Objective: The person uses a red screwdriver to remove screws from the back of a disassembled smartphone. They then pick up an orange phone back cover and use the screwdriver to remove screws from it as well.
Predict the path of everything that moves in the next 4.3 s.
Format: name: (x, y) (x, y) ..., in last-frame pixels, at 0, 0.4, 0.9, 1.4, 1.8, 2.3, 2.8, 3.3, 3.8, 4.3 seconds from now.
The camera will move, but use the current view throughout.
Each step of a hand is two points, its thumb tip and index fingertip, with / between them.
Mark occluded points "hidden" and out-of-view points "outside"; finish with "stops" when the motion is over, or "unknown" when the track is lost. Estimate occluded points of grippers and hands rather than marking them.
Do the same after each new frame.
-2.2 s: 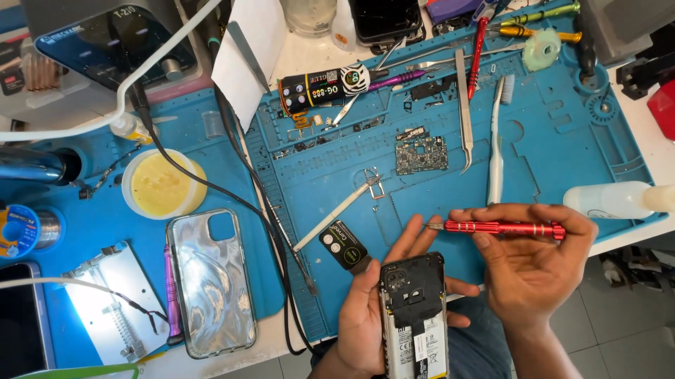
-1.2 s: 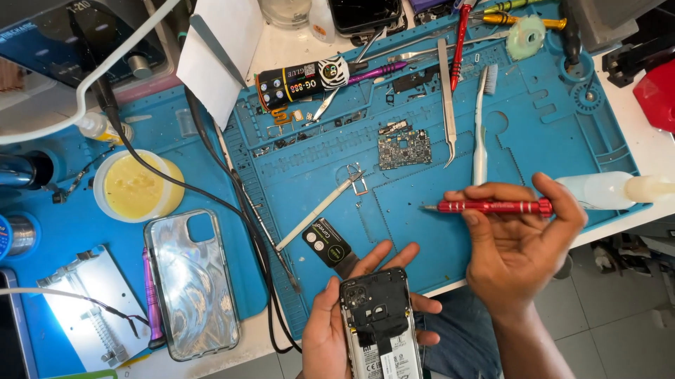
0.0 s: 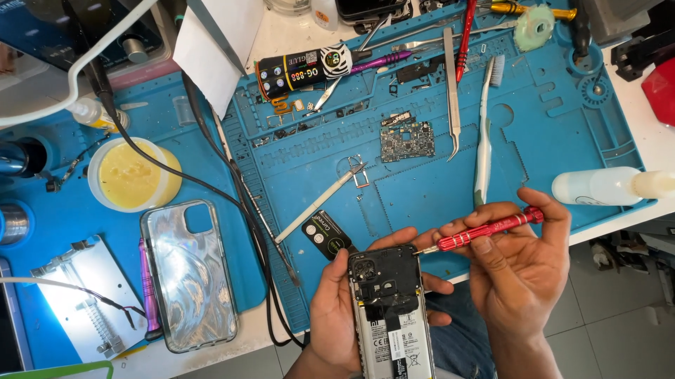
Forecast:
red screwdriver: (485, 231) (475, 239) (476, 240) (476, 237) (474, 232) (474, 231) (482, 248) (460, 273) (466, 278) (447, 272)
disassembled smartphone: (391, 317) (388, 315) (388, 315) (389, 314) (392, 314) (392, 314) (392, 313) (392, 315) (391, 288) (394, 276)
right hand: (480, 238)/(521, 195) (463, 248)/(518, 210) (465, 248)/(519, 210) (467, 245)/(514, 202) (466, 239)/(509, 192) (466, 237)/(507, 189) (465, 247)/(526, 215) (427, 288)/(496, 243) (506, 240)/(457, 244) (400, 276)/(382, 257)

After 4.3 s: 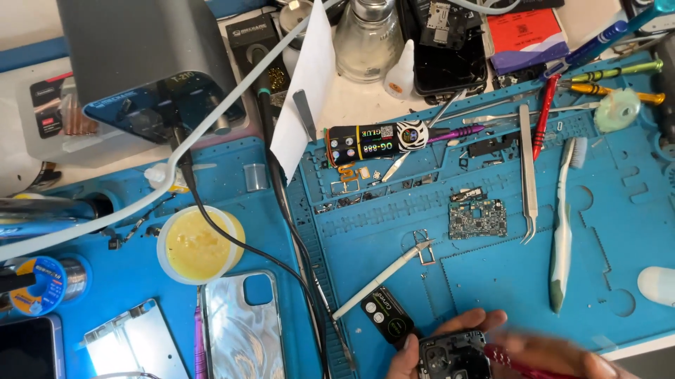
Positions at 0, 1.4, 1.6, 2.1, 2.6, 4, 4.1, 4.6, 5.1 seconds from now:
red screwdriver: (519, 366) (555, 200) (539, 195) (471, 241) (412, 262) (476, 343) (531, 341) (663, 310) (492, 172)
disassembled smartphone: (456, 361) hidden (464, 357) outside outside outside outside outside outside
flat metal pry blade with black handle: (390, 318) (390, 318) (390, 318) (390, 318) (390, 318) (397, 346) (433, 333) (529, 266) (518, 283)
white craft knife: (378, 282) (378, 282) (378, 282) (378, 282) (380, 294) (371, 256) stops
right hand: (466, 367)/(437, 332) (559, 205)/(560, 172) (542, 192)/(567, 153) (477, 279)/(438, 269) (411, 292)/(380, 283) outside outside (570, 305)/(590, 305) (476, 233)/(468, 185)

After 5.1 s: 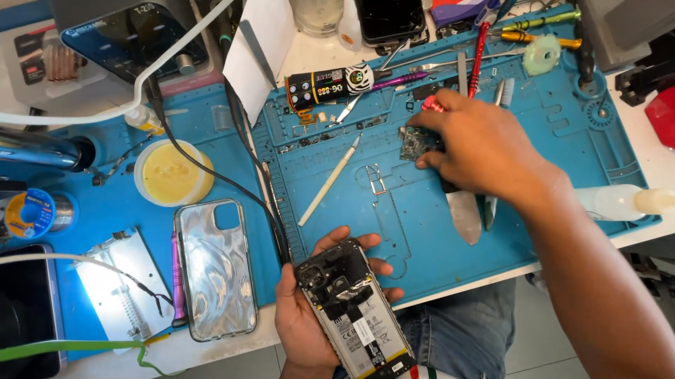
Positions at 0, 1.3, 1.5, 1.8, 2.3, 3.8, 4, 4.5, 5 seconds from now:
red screwdriver: (432, 104) (454, 66) (474, 73) (491, 67) (530, 31) (494, 44) (507, 45) (485, 171) (506, 204)
disassembled smartphone: (354, 311) (373, 284) (371, 283) (371, 278) (371, 279) (371, 273) (371, 276) (402, 293) (410, 291)
flat black plastic phone part: (427, 91) (427, 91) (436, 98) (441, 96) (460, 59) (439, 130) stops
left hand: (290, 264)/(348, 231) (318, 237)/(373, 216) (317, 240)/(371, 218) (320, 238)/(374, 217) (318, 237)/(373, 216) (318, 237)/(373, 216) (319, 238)/(373, 217) (357, 237)/(419, 216) (360, 232)/(426, 215)
right hand: (422, 160)/(414, 120) (434, 97)/(432, 74) (465, 104)/(447, 93) (461, 101)/(464, 77) (485, 73)/(492, 64) (467, 48)/(513, 4) (486, 45)/(532, 2) (480, 159)/(509, 125) (498, 192)/(534, 167)

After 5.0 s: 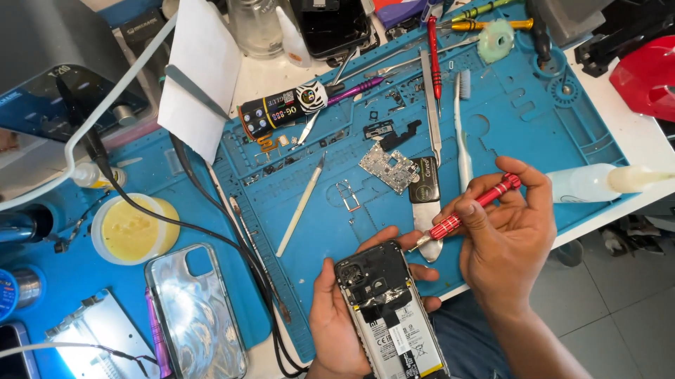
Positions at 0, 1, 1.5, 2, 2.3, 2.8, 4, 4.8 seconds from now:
red screwdriver: (472, 208) (469, 216) (472, 233) (452, 260) (421, 247) (434, 235) (432, 238) (472, 168)
disassembled smartphone: (391, 313) (390, 308) (390, 309) (390, 310) (390, 311) (387, 315) (386, 325) (386, 333)
left hand: (332, 259)/(398, 229) (331, 258)/(395, 225) (329, 256)/(395, 225) (331, 258)/(397, 227) (330, 258)/(391, 226) (328, 258)/(391, 227) (326, 263)/(389, 233) (318, 267)/(385, 233)
right hand: (462, 198)/(496, 166) (453, 206)/(503, 181) (443, 223)/(517, 202) (423, 267)/(493, 252) (420, 257)/(423, 230) (408, 255)/(438, 201) (420, 247)/(420, 202) (472, 193)/(483, 139)

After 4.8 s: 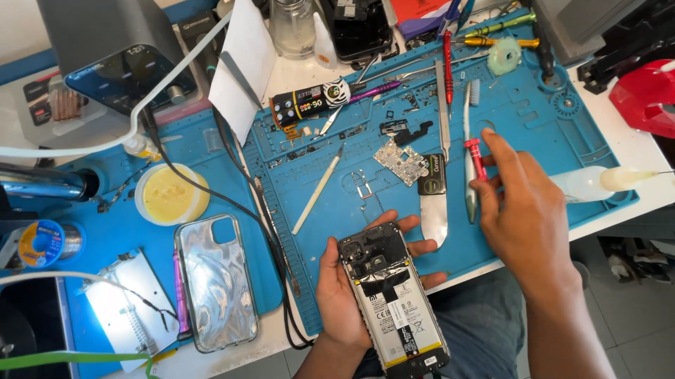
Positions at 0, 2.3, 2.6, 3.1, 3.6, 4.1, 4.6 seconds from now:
red screwdriver: (478, 163) hidden hidden (503, 178) stops
disassembled smartphone: (392, 300) (373, 239) (338, 291) (315, 252) stops
orange phone back cover: hidden hidden outside outside (408, 283) (383, 281) (376, 278)
longer orange side button: hidden hidden hidden hidden (400, 295) (387, 284) (381, 263)
short orange side button: hidden hidden hidden hidden (400, 302) (390, 292) hidden
left hand: (334, 239)/(396, 214) outside outside outside (431, 354)/(336, 277) (398, 321)/(387, 254) (396, 314)/(378, 249)
right hand: (476, 184)/(488, 133) (390, 279)/(399, 211) (377, 324)/(384, 255) outside/(380, 347) (427, 303)/(429, 262) (403, 295)/(405, 265) (386, 284)/(381, 284)

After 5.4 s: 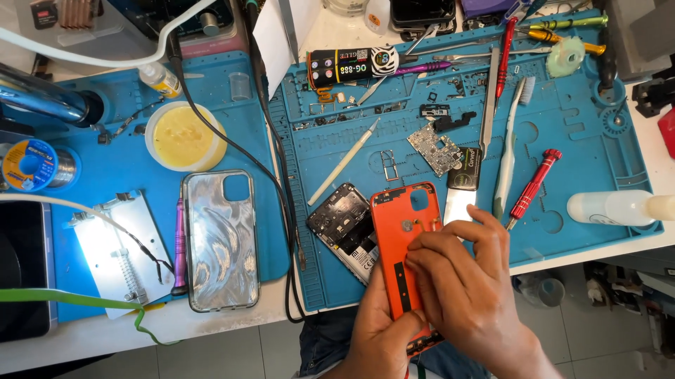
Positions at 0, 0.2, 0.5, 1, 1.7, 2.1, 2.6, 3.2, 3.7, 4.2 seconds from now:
orange phone back cover: (409, 265) (408, 268) (410, 267) (373, 249) (385, 251) (387, 250) (388, 251) (396, 264) (440, 287) (451, 294)
left hand: (428, 315)/(415, 237) (428, 318)/(415, 233) (432, 313)/(415, 228) (394, 290)/(365, 216) (404, 295)/(373, 219) (408, 294)/(375, 219) (410, 295)/(375, 221) (365, 258)/(407, 228) (451, 333)/(429, 241) (487, 365)/(434, 251)
right hand: (414, 260)/(418, 257) (414, 265)/(417, 258) (426, 257)/(428, 261) (480, 238)/(498, 224) (519, 238)/(543, 227) (496, 245)/(526, 227) (496, 238)/(517, 223) (493, 252)/(519, 229) (464, 255)/(518, 226) (457, 253)/(522, 219)

